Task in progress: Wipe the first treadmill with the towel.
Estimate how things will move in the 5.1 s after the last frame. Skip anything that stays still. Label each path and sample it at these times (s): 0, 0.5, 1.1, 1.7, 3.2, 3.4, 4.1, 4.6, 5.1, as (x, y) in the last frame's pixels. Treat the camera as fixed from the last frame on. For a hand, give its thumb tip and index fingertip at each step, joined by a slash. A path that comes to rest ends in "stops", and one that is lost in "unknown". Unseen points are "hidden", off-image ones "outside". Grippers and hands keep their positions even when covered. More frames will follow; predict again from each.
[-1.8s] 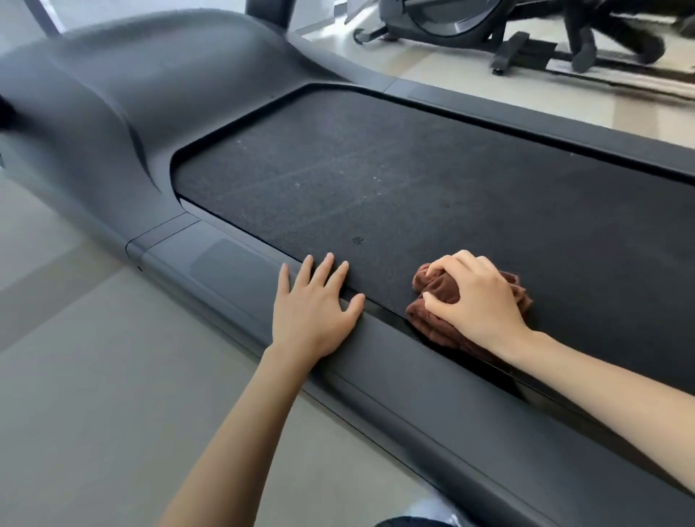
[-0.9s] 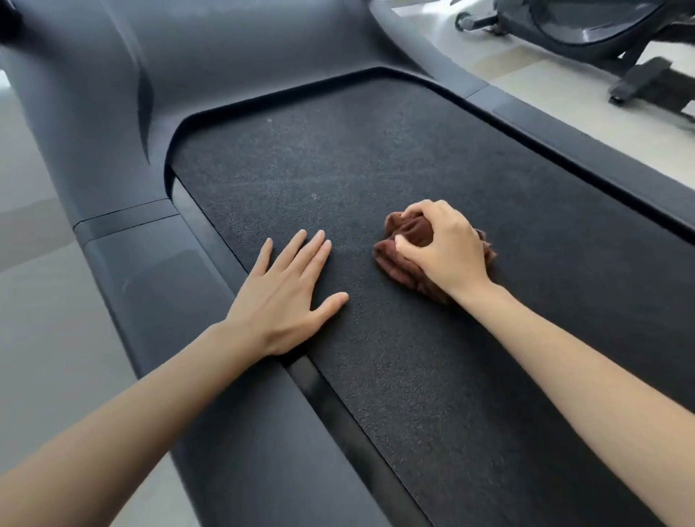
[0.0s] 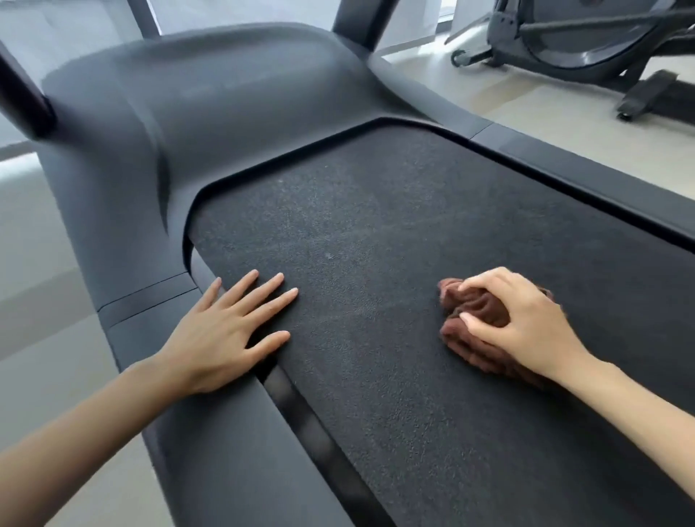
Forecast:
brown towel: (494, 328) (362, 325) (375, 410) (309, 274) (332, 115) (309, 120) (320, 157) (308, 154) (258, 206)
left hand: (284, 331)/(297, 277) (256, 316)/(275, 266) (245, 310)/(259, 268) (210, 290)/(233, 249) (200, 182)/(216, 163) (201, 185)/(214, 168) (196, 181)/(213, 169) (202, 191)/(217, 176) (179, 239)/(182, 210)
right hand: (458, 317)/(459, 293) (327, 311)/(337, 287) (341, 387)/(355, 359) (278, 259)/(287, 239) (324, 95)/(332, 93) (291, 94)/(309, 93) (301, 152)/(305, 139) (288, 143)/(297, 135) (222, 202)/(232, 188)

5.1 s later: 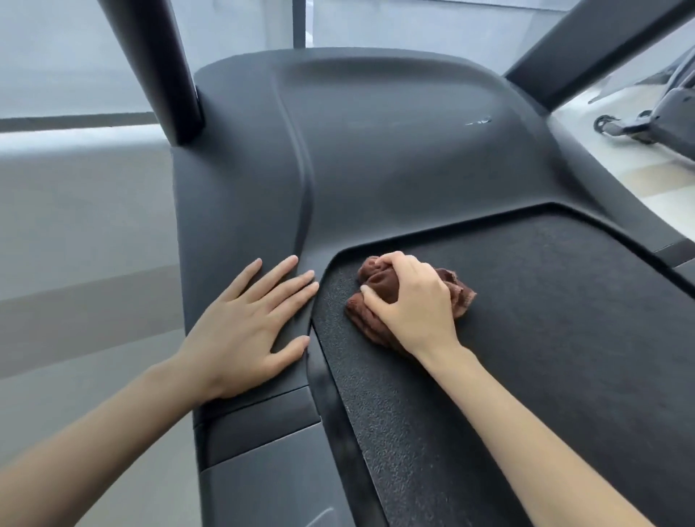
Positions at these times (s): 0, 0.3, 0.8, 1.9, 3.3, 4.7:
brown towel: (404, 301) (409, 438) (403, 406) outside outside outside
left hand: (310, 334)/(314, 282) (307, 337)/(311, 285) (306, 358)/(318, 288) outside outside/(477, 493) outside
right hand: (362, 283)/(376, 266) (365, 438)/(367, 406) (364, 396)/(374, 366) outside outside outside/(2, 501)

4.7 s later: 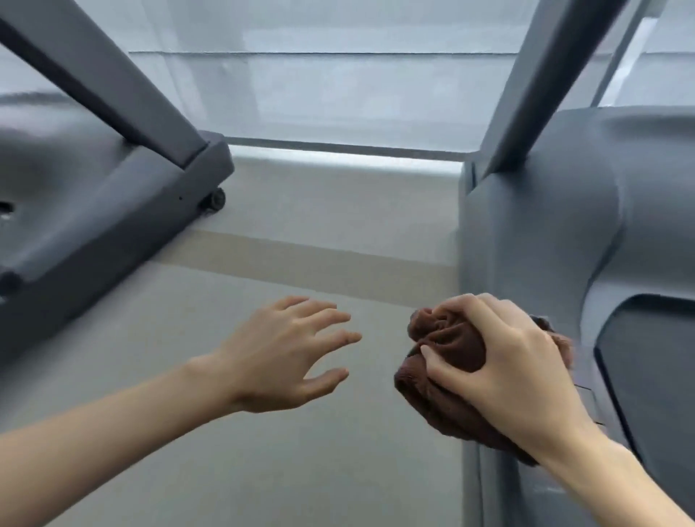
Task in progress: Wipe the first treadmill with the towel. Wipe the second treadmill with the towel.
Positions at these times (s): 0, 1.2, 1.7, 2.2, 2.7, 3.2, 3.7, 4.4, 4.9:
brown towel: (476, 375) outside outside outside outside outside outside outside outside
left hand: (343, 371)/(348, 343) outside outside outside outside outside outside outside outside
right hand: (425, 351)/(434, 328) outside outside outside outside outside outside outside outside

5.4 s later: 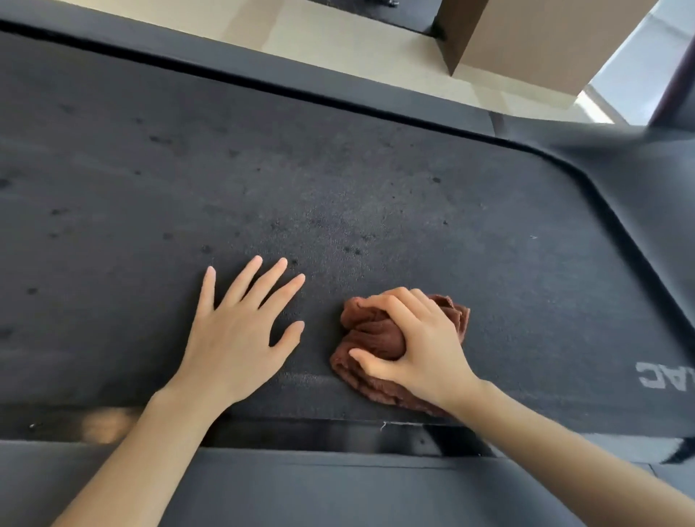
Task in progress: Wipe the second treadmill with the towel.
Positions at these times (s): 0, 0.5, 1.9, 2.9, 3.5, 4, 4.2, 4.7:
brown towel: (396, 351) (383, 307) (386, 309) (300, 361) (310, 262) (272, 209) (265, 214) (239, 249)
left hand: (298, 323)/(297, 280) (290, 310)/(296, 264) (278, 319)/(278, 270) (177, 313)/(178, 258) (180, 317)/(178, 264) (182, 320)/(181, 271) (176, 318)/(177, 266) (159, 324)/(146, 274)
right hand: (353, 352)/(359, 308) (342, 293)/(341, 269) (343, 289)/(350, 268) (246, 346)/(264, 312) (264, 243)/(283, 224) (227, 188)/(241, 175) (216, 195)/(234, 180) (183, 232)/(201, 216)

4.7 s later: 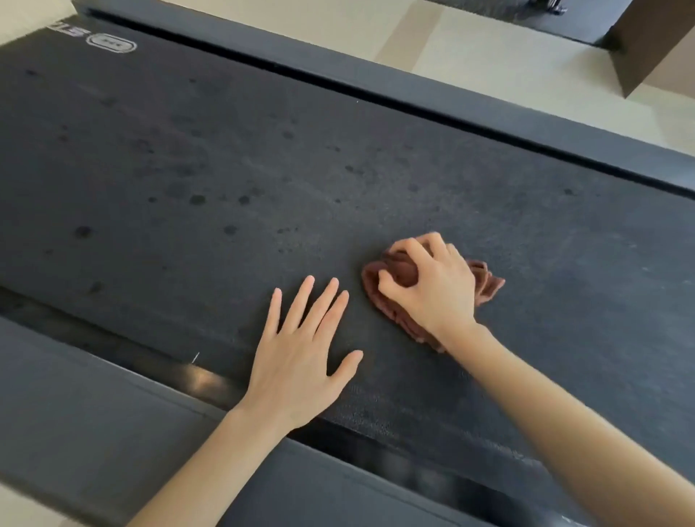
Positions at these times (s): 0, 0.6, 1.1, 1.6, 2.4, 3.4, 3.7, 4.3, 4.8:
brown towel: (426, 293) (402, 382) (343, 220) (354, 395) (296, 363) (281, 243) (291, 300) (223, 319) (162, 243)
left hand: (357, 351)/(342, 298) (234, 314)/(207, 265) (239, 324)/(215, 271) (237, 321)/(219, 273) (148, 334)/(133, 285) (169, 341)/(135, 288) (140, 309)/(125, 260) (86, 290)/(97, 243) (28, 284)/(20, 230)
right hand: (381, 268)/(393, 254) (351, 369)/(357, 341) (298, 204)/(315, 189) (301, 395)/(305, 366) (244, 374)/(244, 338) (229, 233)/(241, 213) (240, 303)/(243, 277) (186, 318)/(193, 286) (119, 222)/(138, 206)

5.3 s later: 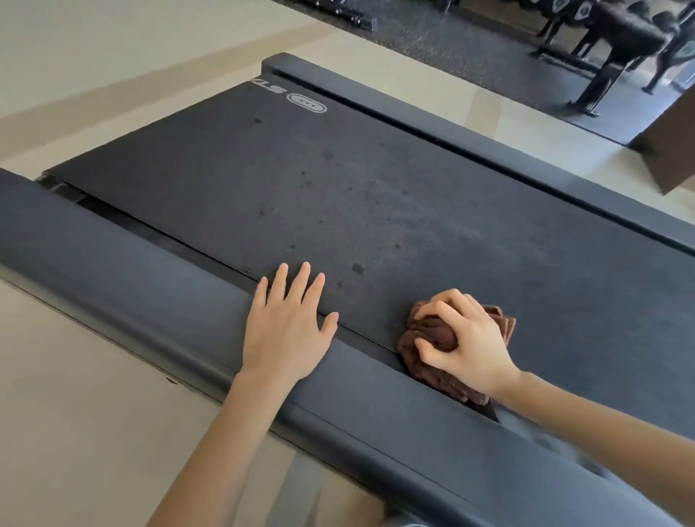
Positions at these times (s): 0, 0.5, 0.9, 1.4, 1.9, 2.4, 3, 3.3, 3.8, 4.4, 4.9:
brown towel: (453, 351) (430, 330) (347, 254) (421, 302) (462, 327) (365, 222) (392, 231) (378, 237) (324, 259) (355, 296) (350, 293)
left hand: (334, 310)/(321, 266) (298, 302)/(289, 274) (302, 305)/(295, 279) (326, 287)/(313, 248) (332, 290)/(320, 246) (339, 289)/(323, 249) (339, 290)/(322, 253) (334, 292)/(324, 252) (248, 285)/(229, 255) (239, 270)/(236, 244) (126, 248)/(143, 222)
right hand: (417, 340)/(418, 322) (397, 335)/(392, 310) (310, 245)/(314, 231) (390, 298)/(386, 280) (433, 327)/(427, 303) (336, 214)/(336, 199) (361, 223)/(361, 211) (345, 227)/(345, 211) (281, 251)/(283, 233) (313, 306)/(309, 289) (320, 306)/(313, 295)

